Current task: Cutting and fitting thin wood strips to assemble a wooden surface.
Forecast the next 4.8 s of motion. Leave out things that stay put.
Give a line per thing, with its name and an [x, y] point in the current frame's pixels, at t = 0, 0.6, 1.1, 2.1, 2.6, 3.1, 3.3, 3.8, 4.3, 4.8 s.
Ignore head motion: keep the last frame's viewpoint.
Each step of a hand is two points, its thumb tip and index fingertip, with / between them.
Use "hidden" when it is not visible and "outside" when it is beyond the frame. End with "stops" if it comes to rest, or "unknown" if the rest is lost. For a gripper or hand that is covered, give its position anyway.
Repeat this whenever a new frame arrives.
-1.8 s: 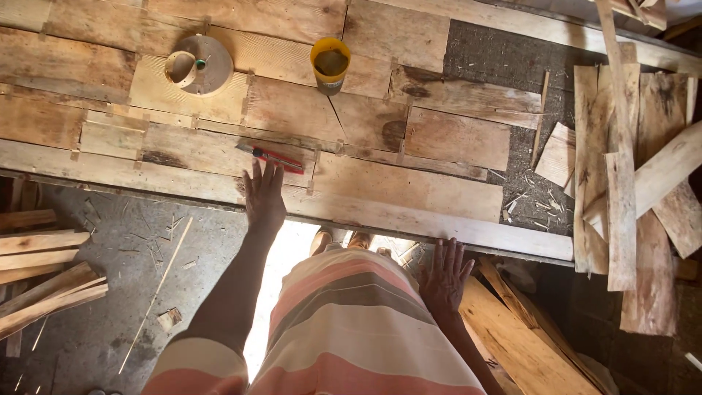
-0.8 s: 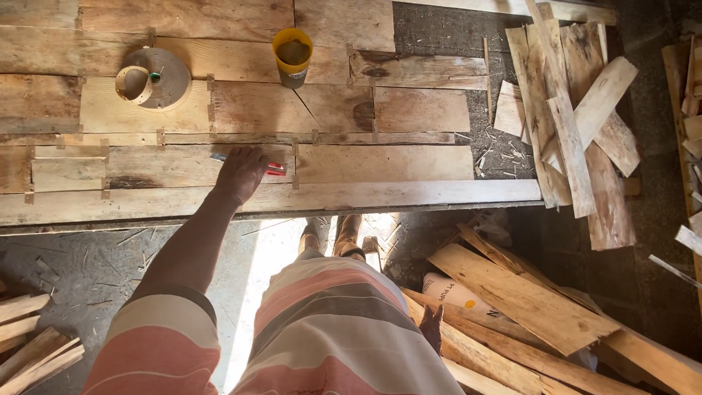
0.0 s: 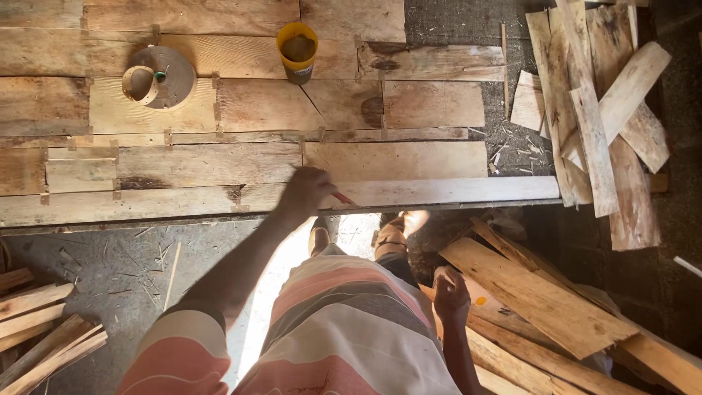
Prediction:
red utility knife: [332, 193] [475, 207] [585, 182] [541, 168] [539, 160] [513, 148] [496, 138] [491, 136] stops
left hand: [327, 196]/[333, 193] [491, 236]/[487, 234] [487, 207]/[493, 180] [472, 171]/[457, 143] [474, 171]/[456, 146] [462, 169]/[441, 146] [463, 169]/[442, 147] [463, 164]/[446, 146] stops
right hand: [440, 277]/[448, 269] [484, 237]/[475, 232] [572, 209]/[575, 199] [536, 185]/[538, 183] [538, 171]/[529, 173] [514, 156]/[505, 156] [497, 152]/[491, 150] [491, 150]/[486, 148] stops

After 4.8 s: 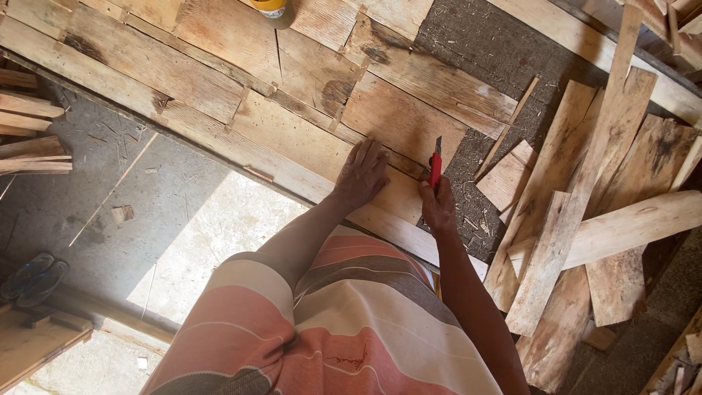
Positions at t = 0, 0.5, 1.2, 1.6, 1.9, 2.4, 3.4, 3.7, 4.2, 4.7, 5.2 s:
red utility knife: [435, 168] [439, 169] [455, 171] [449, 170] [459, 178] [423, 195] [376, 176] [376, 175] [371, 182] [374, 176] [373, 172]
left hand: [389, 181]/[386, 154] [389, 181]/[386, 152] [387, 180]/[386, 151] [387, 179]/[386, 150] [384, 177]/[385, 149] [376, 178]/[380, 151] [364, 178]/[379, 157] stops
right hand: [425, 183]/[425, 179] [428, 184]/[426, 180] [444, 180]/[444, 176] [440, 179]/[439, 172] [448, 187]/[444, 178] [415, 206]/[434, 188] [369, 194]/[387, 170] [369, 197]/[388, 168] [363, 205]/[381, 175] [368, 196]/[384, 171] [366, 192]/[382, 167]

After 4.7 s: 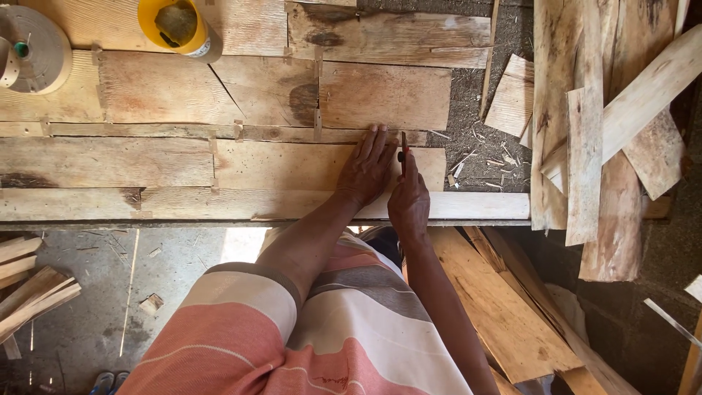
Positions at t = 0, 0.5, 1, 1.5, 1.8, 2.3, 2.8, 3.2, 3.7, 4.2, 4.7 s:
red utility knife: [404, 159] [401, 156] [404, 160] [405, 168] [404, 159] [403, 156] [405, 152] [404, 157] [403, 157] [405, 157] [429, 144]
right hand: [405, 181]/[412, 150] [403, 178]/[409, 147] [408, 178]/[407, 152] [409, 187]/[410, 158] [405, 179]/[411, 148] [403, 178]/[410, 148] [407, 172]/[410, 143] [405, 179]/[407, 147] [404, 181]/[409, 147] [405, 181]/[409, 146] [423, 155]/[428, 148]

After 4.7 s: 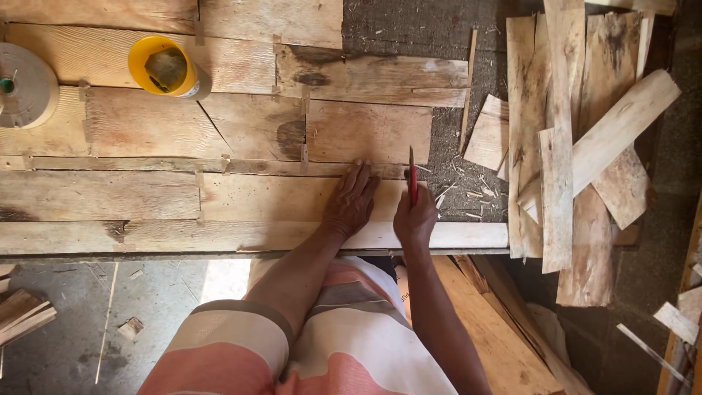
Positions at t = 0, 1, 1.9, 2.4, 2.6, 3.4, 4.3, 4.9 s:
red utility knife: [412, 181] [423, 155] [413, 183] [390, 151] [381, 150] [381, 143] stops
left hand: [371, 194]/[376, 174] [373, 196]/[380, 171] [373, 193]/[380, 169] [371, 189]/[375, 170] [368, 185]/[373, 167] [307, 161]/[304, 139] [313, 171]/[310, 142] [315, 172]/[314, 144]
right hand: [407, 192]/[411, 185] [409, 168]/[412, 173] [415, 192]/[426, 172] [387, 169]/[396, 143] [374, 170]/[369, 150] [370, 166]/[371, 145] stops

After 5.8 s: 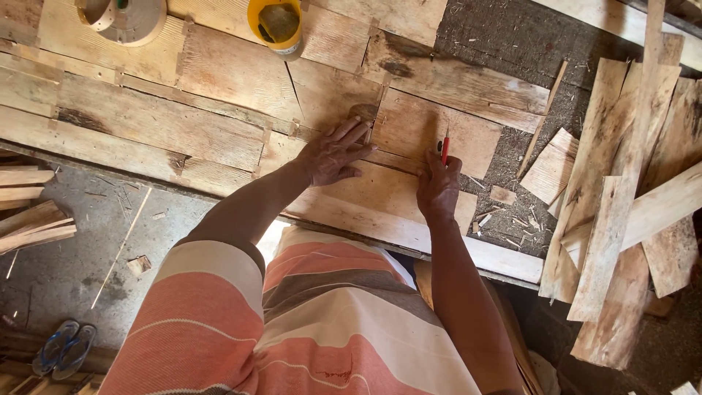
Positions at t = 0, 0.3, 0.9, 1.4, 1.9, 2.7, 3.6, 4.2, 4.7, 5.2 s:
red utility knife: [444, 148] [445, 149] [446, 150] [441, 143] [505, 188] [491, 196] stops
bunch of narrow wood strips: [629, 170] [629, 170] [629, 170] [629, 170] [629, 170] [617, 177] outside outside outside outside
left hand: [362, 177]/[374, 146] [357, 181]/[375, 152] [366, 179]/[379, 144] [394, 192]/[397, 150] [412, 196]/[413, 156] [459, 245]/[461, 210] [390, 223]/[364, 201] [333, 223]/[296, 220] [326, 212]/[292, 210] [324, 210]/[290, 208]
right hand: [421, 171]/[429, 149] [421, 173]/[430, 150] [424, 172]/[434, 151] [424, 169]/[440, 143] [495, 194]/[515, 180] [559, 267]/[616, 262] [669, 199]/outside outside outside outside

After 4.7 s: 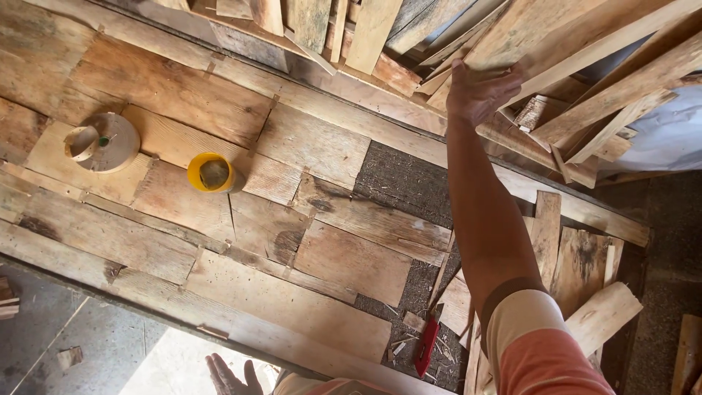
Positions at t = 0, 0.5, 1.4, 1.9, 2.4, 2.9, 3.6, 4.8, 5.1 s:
bunch of narrow wood strips: [548, 33] [541, 61] hidden hidden hidden hidden hidden hidden hidden
pale wood slat: [592, 325] [592, 325] [581, 361] outside [563, 380] outside outside [539, 372] [538, 368]
long cracked wood sheet: [480, 357] [480, 357] [480, 357] [480, 357] [480, 357] [480, 357] [480, 357] [525, 338] [512, 323]
left hand: [249, 359]/[212, 355] [244, 357]/[206, 354] [374, 349]/[356, 310] [362, 374]/[347, 333] [365, 379]/[354, 337] [370, 389]/[367, 346] [398, 394]/[394, 364] outside/[429, 378] outside/[478, 390]
right hand: [449, 58]/[520, 62] [461, 83]/[533, 82] [512, 384]/outside outside outside outside outside outside outside

